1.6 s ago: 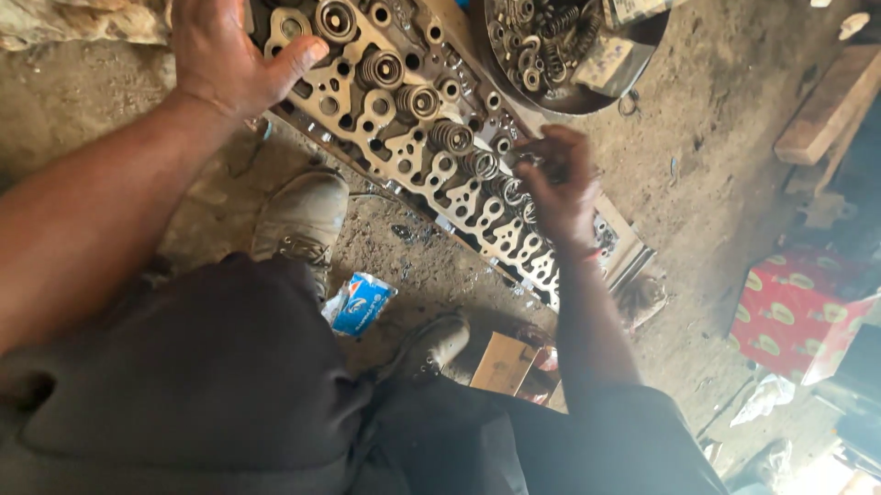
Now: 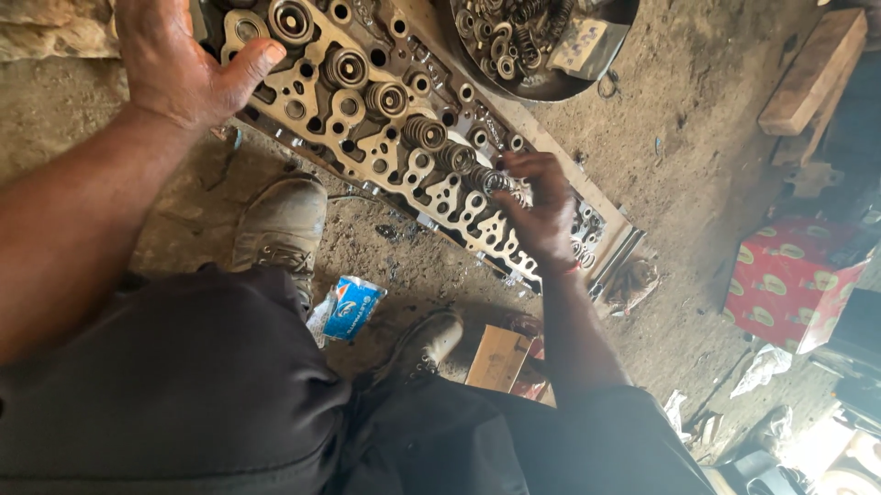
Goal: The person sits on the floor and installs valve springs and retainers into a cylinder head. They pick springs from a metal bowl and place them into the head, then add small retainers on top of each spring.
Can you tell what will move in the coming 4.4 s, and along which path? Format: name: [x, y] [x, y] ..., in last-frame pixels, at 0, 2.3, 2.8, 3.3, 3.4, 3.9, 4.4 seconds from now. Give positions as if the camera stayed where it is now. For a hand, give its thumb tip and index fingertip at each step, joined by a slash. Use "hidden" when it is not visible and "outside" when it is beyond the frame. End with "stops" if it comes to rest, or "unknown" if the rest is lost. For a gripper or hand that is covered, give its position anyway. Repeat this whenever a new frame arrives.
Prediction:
right hand: [499, 188]/[516, 171] [546, 221]/[561, 203] [558, 233]/[561, 211] [586, 168]/[589, 161] [591, 111]/[593, 106] outside outside

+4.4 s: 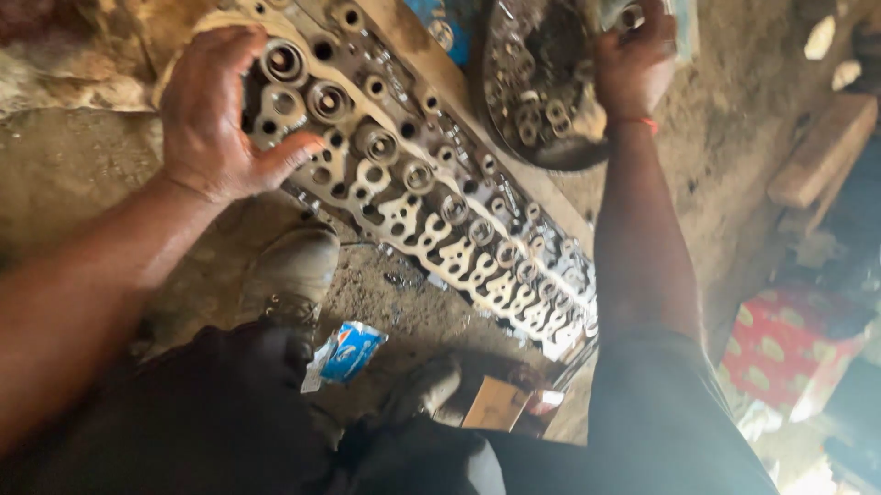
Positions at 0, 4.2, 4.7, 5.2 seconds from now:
steel valve spring: [629, 19] [584, 309] [585, 308] hidden
right hand: [613, 36]/[626, 8] [593, 314]/[599, 304] [598, 283]/[614, 276] [526, 121]/[539, 92]

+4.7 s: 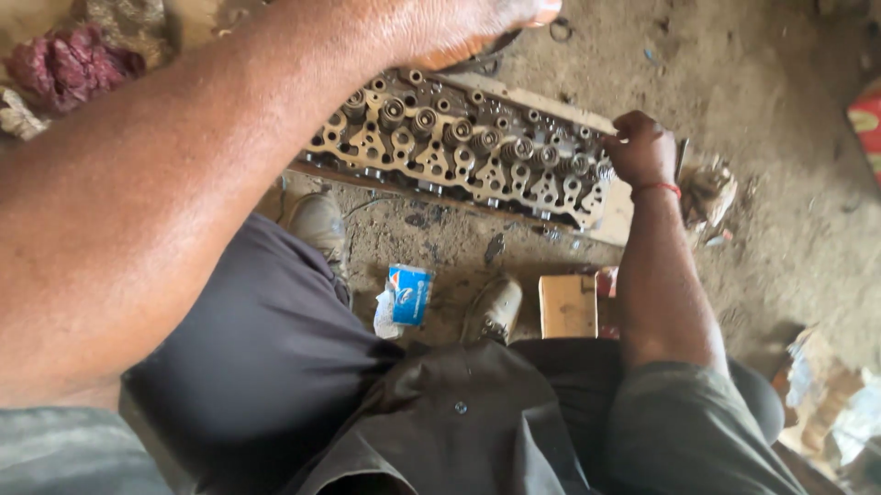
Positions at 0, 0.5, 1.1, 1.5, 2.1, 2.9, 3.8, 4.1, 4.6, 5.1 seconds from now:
round metal spring retainer: hidden hidden hidden hidden hidden [253, 112] [242, 66] [241, 63] stops
round metal spring retainer: hidden hidden hidden hidden hidden [341, 92] [302, 58] [278, 71] stops
round metal spring retainer: hidden hidden hidden hidden hidden hidden [282, 107] [283, 108] [282, 105] [373, 95]
round metal spring retainer: hidden hidden hidden hidden hidden hidden hidden hidden [412, 89] [401, 110]
right hand: [599, 138]/[612, 124] [454, 48]/[452, 22] [459, 78]/[459, 70] [457, 68]/[468, 72] [266, 47]/[281, 53] [362, 107]/[356, 98] [319, 63]/[321, 62] [296, 71]/[296, 58] [417, 84]/[400, 67] [415, 114]/[405, 113]

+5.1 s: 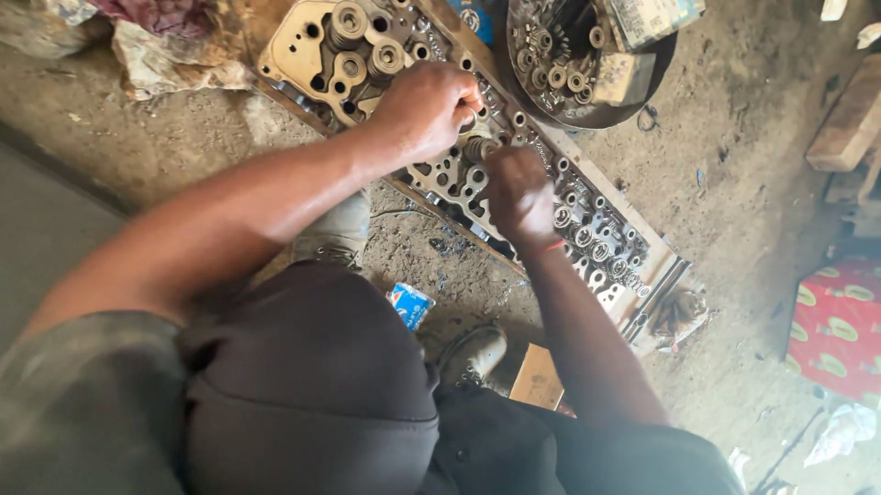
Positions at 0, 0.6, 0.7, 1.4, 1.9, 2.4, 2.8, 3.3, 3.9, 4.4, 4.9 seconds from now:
round metal spring retainer: [467, 118] [458, 124] [459, 124] [462, 123] [461, 135] stops
round metal spring retainer: hidden hidden hidden hidden hidden hidden hidden [551, 103] [555, 206] [543, 200] [543, 200]
round metal spring retainer: hidden hidden hidden hidden hidden hidden hidden hidden hidden [571, 170] [519, 176]
left hand: [467, 116]/[470, 115] [442, 115]/[452, 114] [444, 113]/[454, 111] [447, 117]/[457, 108] [457, 126]/[460, 105] [457, 128]/[452, 108] [457, 127]/[456, 105] [457, 126]/[464, 101] [460, 130]/[455, 107] stops
right hand: [502, 163]/[494, 160] [478, 163]/[481, 164] [482, 160]/[487, 159] [488, 159]/[488, 156] [538, 77]/[545, 68] [527, 106]/[531, 104] [529, 122]/[529, 103] [541, 125]/[539, 111] [553, 206]/[556, 202] [552, 185]/[554, 177] [517, 183]/[529, 168]

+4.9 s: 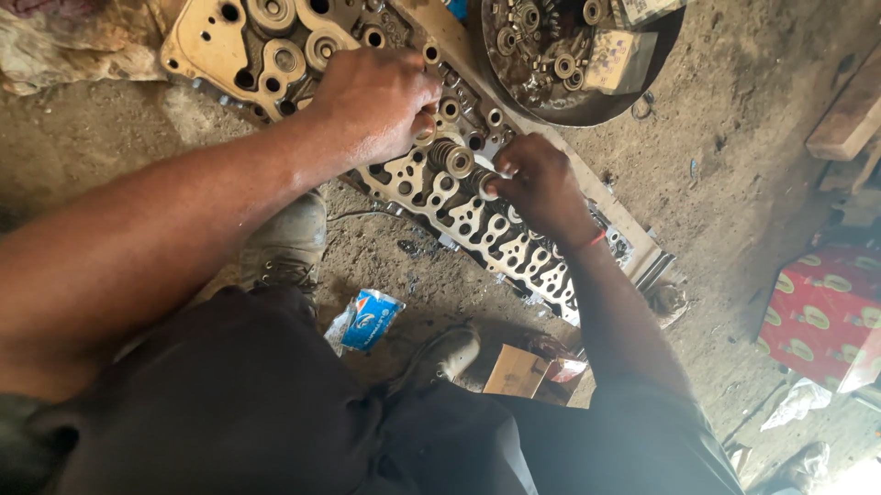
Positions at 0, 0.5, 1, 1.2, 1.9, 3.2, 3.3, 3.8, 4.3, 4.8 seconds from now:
round metal spring retainer: hidden hidden [555, 110] [559, 138] [538, 225] stops
left hand: [426, 129]/[420, 94] [422, 130]/[429, 97] [421, 122]/[427, 90] [421, 126]/[422, 94] [429, 127]/[423, 101] [421, 131]/[409, 110] [421, 129]/[410, 108] [418, 136]/[421, 109] [421, 128]/[427, 99] [417, 129]/[420, 98]
right hand: [492, 184]/[505, 169] [550, 98]/[560, 77] [551, 130]/[541, 103] [560, 141]/[561, 124] [537, 208]/[546, 203] [588, 201]/[593, 196] [596, 138]/[603, 126] [570, 22]/outside [556, 96]/[556, 90] [558, 122]/[547, 113]

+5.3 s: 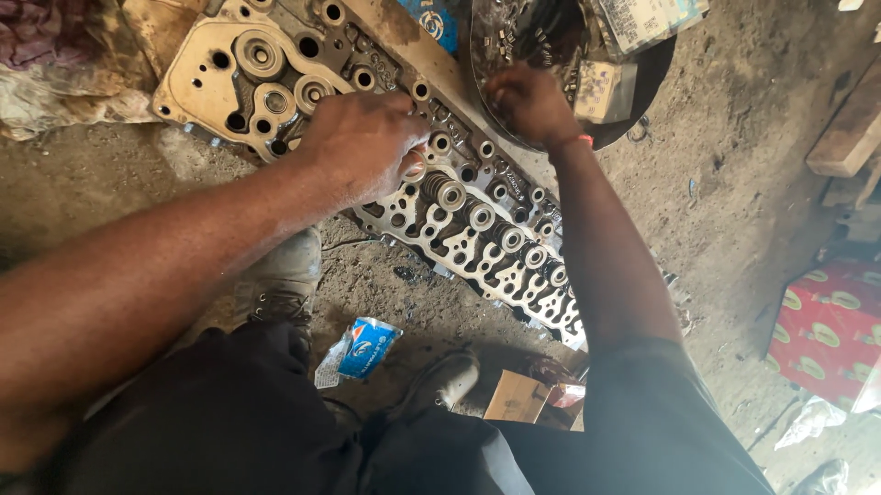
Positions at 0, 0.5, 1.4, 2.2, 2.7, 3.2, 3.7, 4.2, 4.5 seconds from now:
round metal spring retainer: [412, 168] [407, 167] [397, 159] [394, 154] [385, 148] [363, 131] [363, 131] [378, 144] [383, 136]
left hand: [414, 160]/[418, 130] [415, 163]/[411, 134] [400, 157]/[393, 140] [398, 150]/[394, 139] [387, 143]/[387, 130] [367, 127]/[369, 114] [369, 127]/[366, 117] [380, 145]/[374, 124] [391, 137]/[385, 114]
right hand: [501, 91]/[492, 87] [494, 121]/[498, 110] [572, 278]/[589, 280] [590, 296]/[605, 289] [602, 330]/[631, 313] [593, 316]/[614, 304] [612, 306]/[611, 304] [597, 303]/[621, 298] [623, 292]/[639, 284]

